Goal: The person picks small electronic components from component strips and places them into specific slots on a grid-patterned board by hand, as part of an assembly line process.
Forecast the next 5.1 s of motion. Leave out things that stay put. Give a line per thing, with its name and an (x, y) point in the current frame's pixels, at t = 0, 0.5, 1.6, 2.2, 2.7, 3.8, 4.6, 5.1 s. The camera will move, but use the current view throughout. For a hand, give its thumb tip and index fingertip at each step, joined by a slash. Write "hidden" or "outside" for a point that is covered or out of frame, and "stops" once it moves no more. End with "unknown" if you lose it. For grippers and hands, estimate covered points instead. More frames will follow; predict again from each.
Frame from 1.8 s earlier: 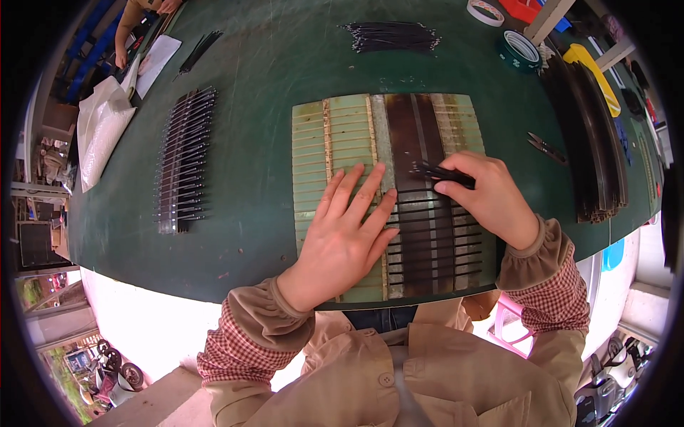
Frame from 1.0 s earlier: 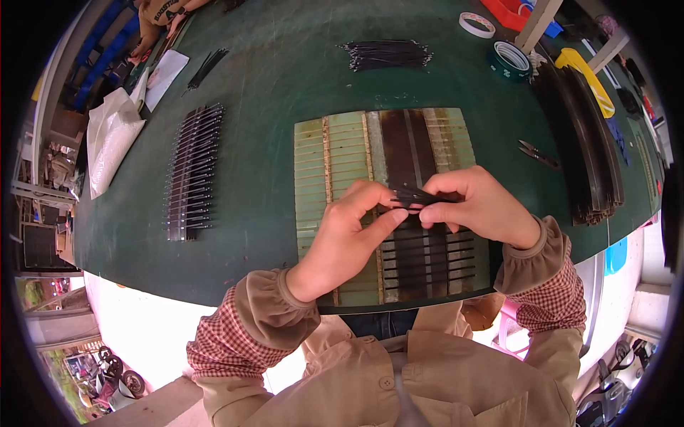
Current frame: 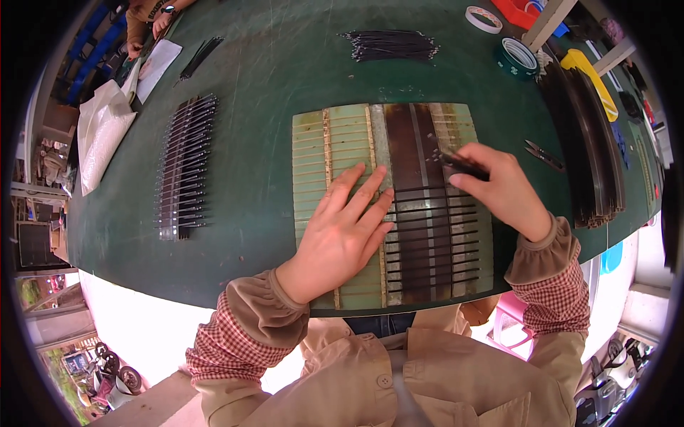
bundle of short black wires: (464, 165) (498, 160) (441, 164) (462, 159) (460, 168) (445, 153) (432, 164) (429, 167)
left hand: (384, 226)/(389, 194) (382, 221)/(389, 190) (363, 199)/(370, 185) (380, 215)/(388, 185) (388, 201)/(390, 178) (379, 201)/(389, 175) (408, 183)/(402, 178) (390, 181)/(389, 176)
right hand: (453, 182)/(454, 167) (488, 173)/(489, 165) (434, 178)/(432, 167) (463, 172)/(468, 164) (463, 178)/(460, 175) (443, 167)/(448, 155) (437, 182)/(435, 178) (435, 179)/(433, 172)

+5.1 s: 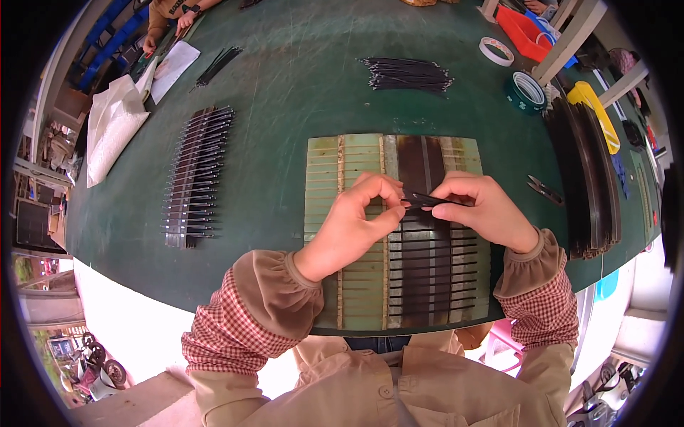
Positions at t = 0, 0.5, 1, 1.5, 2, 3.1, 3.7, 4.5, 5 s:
bundle of short black wires: (433, 201) (449, 185) (461, 180) (456, 193) (446, 172) (474, 171) (448, 166) (462, 166) (431, 178)
left hand: (395, 212)/(395, 207) (369, 209)/(374, 197) (383, 224)/(392, 199) (403, 206)/(408, 190) (367, 196)/(373, 182) (397, 203)/(401, 183) (369, 187)/(373, 173) (360, 205)/(390, 178) (407, 185)/(409, 176)
right hand: (438, 212)/(436, 206) (444, 198)/(439, 189) (457, 194)/(457, 184) (454, 199)/(451, 196) (440, 184)/(436, 182) (476, 187)/(470, 180) (444, 179)/(437, 171) (459, 176)/(464, 171) (439, 187)/(432, 181)

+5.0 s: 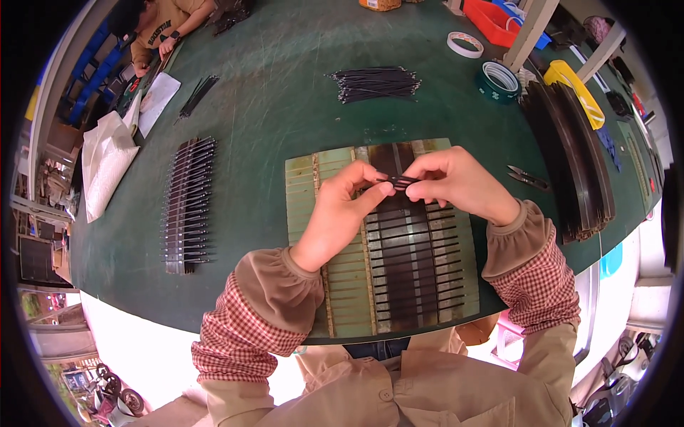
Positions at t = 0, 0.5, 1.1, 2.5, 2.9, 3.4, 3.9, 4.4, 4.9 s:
bundle of short black wires: (406, 181) (408, 159) (432, 158) (412, 153) (432, 150) (445, 146) (399, 168) (421, 144) (417, 145)
left hand: (382, 191)/(384, 182) (342, 193)/(348, 180) (343, 209)/(362, 181) (343, 186)/(349, 169) (350, 193)/(365, 174) (361, 183)/(367, 164) (371, 171)/(372, 171) (347, 176)/(350, 165) (361, 186)/(365, 166)
right hand: (414, 189)/(407, 184) (408, 171)/(404, 167) (429, 167)/(435, 161) (410, 165)/(405, 160) (421, 160)/(422, 154) (444, 160)/(439, 153) (407, 175)/(402, 171) (412, 155)/(405, 150) (410, 155)/(406, 150)

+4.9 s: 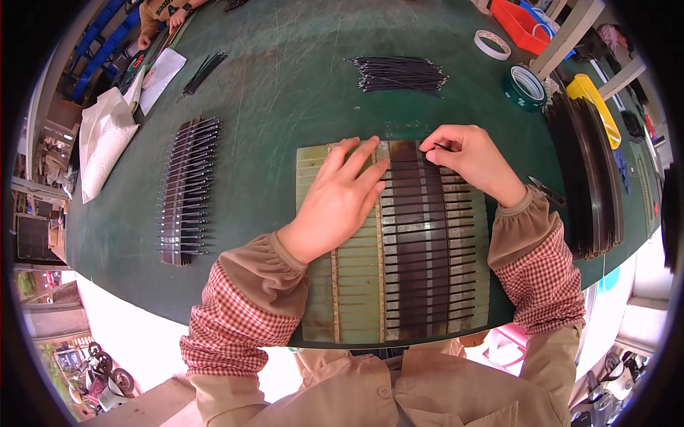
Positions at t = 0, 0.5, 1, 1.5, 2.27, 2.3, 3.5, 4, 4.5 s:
bundle of short black wires: (440, 147) (501, 149) (421, 161) (410, 154) (425, 153) (425, 153) hidden hidden hidden
thin green tape roll: hidden hidden hidden hidden hidden hidden (305, 361) (408, 360) (410, 366)
left hand: (378, 185)/(385, 165) (380, 185)/(382, 162) (385, 166)/(385, 164) (360, 161)/(366, 151) (353, 177)/(380, 152) (353, 176)/(379, 152) (279, 353)/(282, 354) (405, 354)/(403, 349) (411, 390)/(422, 381)
right hand: (431, 157)/(427, 151) (479, 157)/(477, 148) (429, 163)/(418, 149) (424, 150)/(420, 142) (487, 141)/(489, 135) (497, 140)/(497, 136) (502, 180)/(492, 170) (421, 337)/(418, 328) (428, 104)/(426, 102)

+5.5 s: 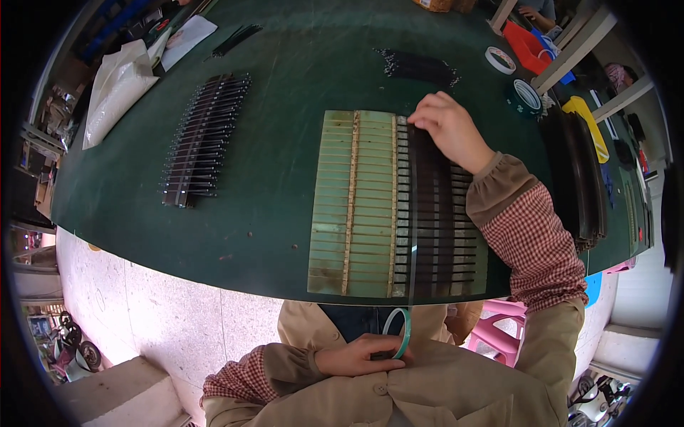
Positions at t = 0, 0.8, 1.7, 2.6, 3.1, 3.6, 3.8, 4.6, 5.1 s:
right hand: (420, 125)/(411, 118) (434, 152)/(409, 138) (434, 180)/(407, 160) (433, 207)/(409, 184) (437, 215)/(414, 192) (436, 233)/(407, 212) (435, 241)/(412, 214) (436, 263)/(415, 235) (430, 280)/(411, 250)

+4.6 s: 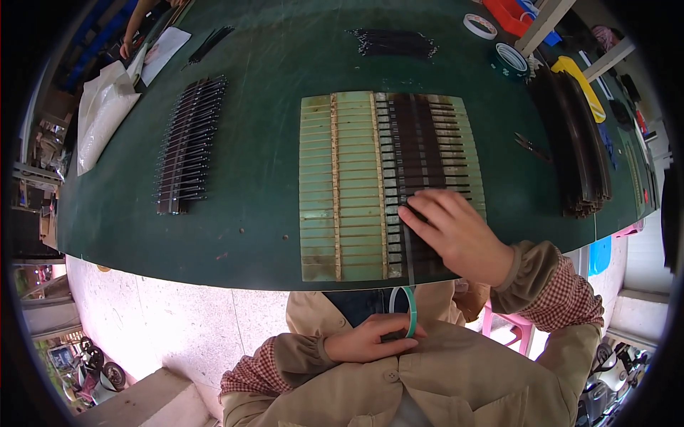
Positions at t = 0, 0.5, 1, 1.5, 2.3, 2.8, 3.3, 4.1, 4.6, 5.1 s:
thin green tape roll: (403, 313) (402, 308) (402, 311) (401, 307) (399, 299) (407, 299) (408, 306) (416, 305) (420, 313) (427, 306)
small black thread snips: (532, 146) (532, 146) (532, 146) (532, 146) (532, 146) (546, 144) (427, 278) (536, 204) (536, 204) hidden
left hand: (412, 345)/(422, 333) (412, 343)/(421, 332) (412, 342)/(420, 331) (410, 341)/(419, 330) (407, 319)/(411, 324) (398, 295)/(401, 297) (402, 296)/(410, 291) (416, 304)/(415, 302) (426, 312)/(426, 308) (430, 338)/(437, 329)
right hand: (437, 236)/(410, 209) (432, 254)/(408, 225) (436, 268)/(414, 236) (437, 283)/(412, 253) (508, 171)/(504, 145) (532, 153)/(534, 142) (444, 278)/(430, 263) (490, 256)/(489, 236) (527, 70)/(524, 67) (423, 91)/(421, 88)

